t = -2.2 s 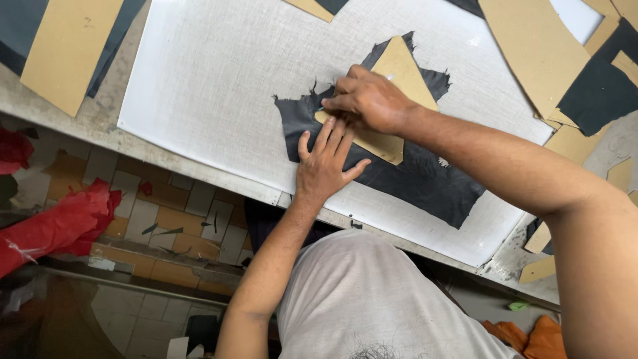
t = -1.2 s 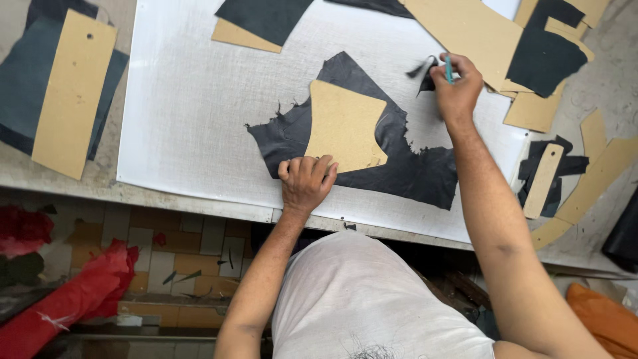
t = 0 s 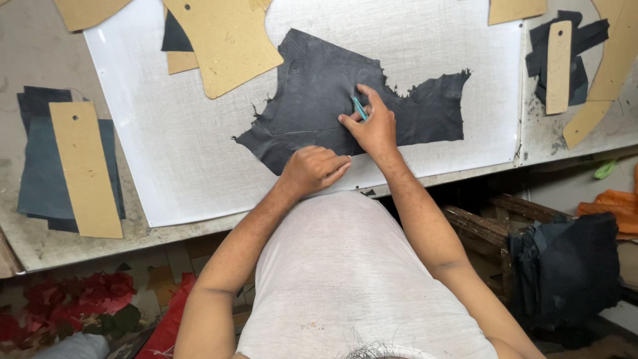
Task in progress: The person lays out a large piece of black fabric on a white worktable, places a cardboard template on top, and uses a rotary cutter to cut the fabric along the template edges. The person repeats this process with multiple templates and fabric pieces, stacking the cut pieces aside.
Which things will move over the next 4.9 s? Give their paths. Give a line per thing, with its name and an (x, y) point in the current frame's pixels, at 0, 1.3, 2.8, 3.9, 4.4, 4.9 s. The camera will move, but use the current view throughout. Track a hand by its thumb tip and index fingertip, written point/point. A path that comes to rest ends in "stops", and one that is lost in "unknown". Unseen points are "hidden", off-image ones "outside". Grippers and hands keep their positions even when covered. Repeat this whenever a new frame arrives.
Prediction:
teal cutting knife: (359, 108) (441, 122) (470, 123) (481, 135) (496, 130) (467, 147)
large black fabric piece: (344, 125) (342, 139) (392, 136) (355, 142) stops
left hand: (346, 167)/(344, 164) (249, 161)/(224, 152) (367, 107)/(355, 79) (137, 18)/outside unknown
right hand: (344, 117)/(358, 98) (420, 114)/(423, 107) (453, 122)/(456, 125) (464, 129)/(463, 130) (480, 119)/(479, 122) (473, 123)/(456, 119)

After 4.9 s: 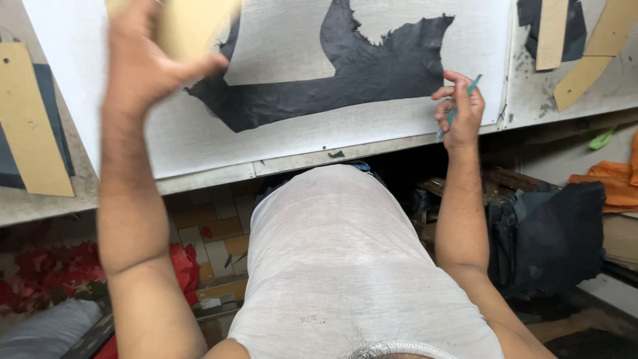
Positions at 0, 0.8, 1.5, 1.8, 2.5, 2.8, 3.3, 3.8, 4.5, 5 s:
teal cutting knife: (459, 107) (444, 90) (493, 91) (475, 54) (480, 81) (503, 60) (404, 96) (441, 71) (435, 82) (434, 79)
long curved cardboard template: (189, 25) (336, 90) (342, 84) (348, 74) (342, 48) (410, 9) (177, 93) (318, 95) (310, 97) (310, 91)
large black fabric piece: (329, 93) (329, 93) (329, 93) (329, 93) (292, 89) (306, 85) (328, 66) stops
left hand: (219, 64)/(182, 4) (263, 123)/(255, 93) (261, 112)/(256, 84) (260, 112)/(254, 88) (248, 130)/(217, 96) (201, 103)/(177, 84) (197, 132)/(173, 112) (267, 134)/(260, 102) (234, 129)/(228, 106) (234, 126)/(228, 100)
right hand: (467, 78)/(449, 73) (422, 89)/(436, 69) (455, 99)/(460, 74) (455, 41)/(449, 45) (462, 77)/(470, 61) (480, 49)/(494, 37) (386, 87)/(378, 80) (403, 81)/(409, 53) (413, 84)/(416, 77) (414, 78)/(415, 71)

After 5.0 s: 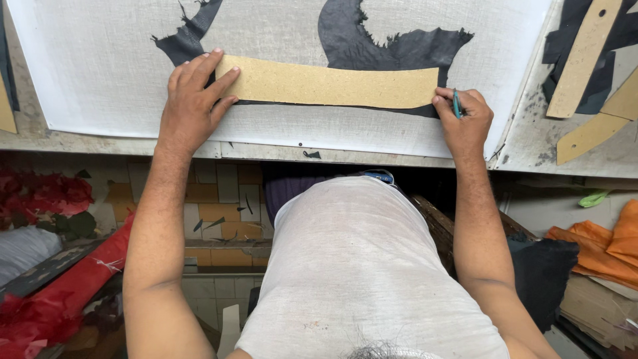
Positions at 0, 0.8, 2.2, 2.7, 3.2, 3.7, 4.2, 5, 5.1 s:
teal cutting knife: (456, 104) (456, 109) hidden (217, 40) (338, 62) (469, 86) (450, 102) (422, 125) (439, 127)
left hand: (238, 102)/(238, 73) (240, 99)/(240, 71) (289, 101)/(244, 78) (292, 101)/(240, 80) (303, 104)/(236, 70) (314, 104)/(244, 74) (311, 106)/(254, 88) stops
right hand: (435, 98)/(439, 90) (434, 101)/(438, 95) (217, 75)/(204, 74) (232, 25)/(216, 32) (303, 73)/(284, 55) (462, 81)/(458, 68) (426, 111)/(429, 94) (398, 121)/(384, 114) (401, 121)/(385, 114)

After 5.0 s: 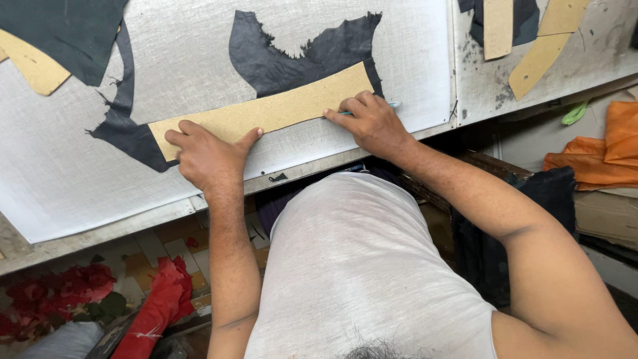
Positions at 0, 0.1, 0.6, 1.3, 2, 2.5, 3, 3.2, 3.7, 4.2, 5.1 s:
teal cutting knife: (369, 110) (386, 105) hidden hidden (332, 120) (365, 33) (457, 104) (412, 90) (389, 93) (362, 77) (348, 52)
long curved cardboard template: (263, 114) (263, 114) (263, 114) (263, 114) (263, 114) (281, 114) (251, 93) (258, 57) (202, 47) stops
large black fabric piece: (279, 82) (279, 82) (279, 82) (279, 82) (279, 82) (279, 82) (279, 82) (279, 82) (279, 82) (258, 110) (225, 74)
jagged black fabric offcut: (294, 70) (294, 70) (294, 70) (294, 70) (294, 70) (306, 67) (428, 131) hidden hidden hidden hidden
black fabric offcut with thin tail: (125, 133) (125, 133) (125, 133) (125, 133) (125, 133) (125, 133) (125, 133) (125, 133) (135, 138) (262, 173) (262, 173)
left hand: (258, 134)/(191, 140) (258, 136)/(191, 138) (259, 136)/(194, 139) (178, 138)/(194, 120) (186, 128)/(207, 112) (249, 148)/(246, 122) (191, 122)/(199, 113) (181, 78)/(176, 53) (120, 153)/(111, 164) (183, 130)/(162, 132) (121, 99)/(103, 91)
right hand: (344, 115)/(327, 113) (347, 114)/(329, 113) (404, 81)/(384, 85) (216, 159)/(190, 154) (295, 136)/(278, 133) (356, 37)/(367, 20) (441, 120)/(452, 107) (395, 94)/(398, 86) (375, 98)/(380, 96) (343, 84)/(358, 91) (330, 51)/(334, 50)

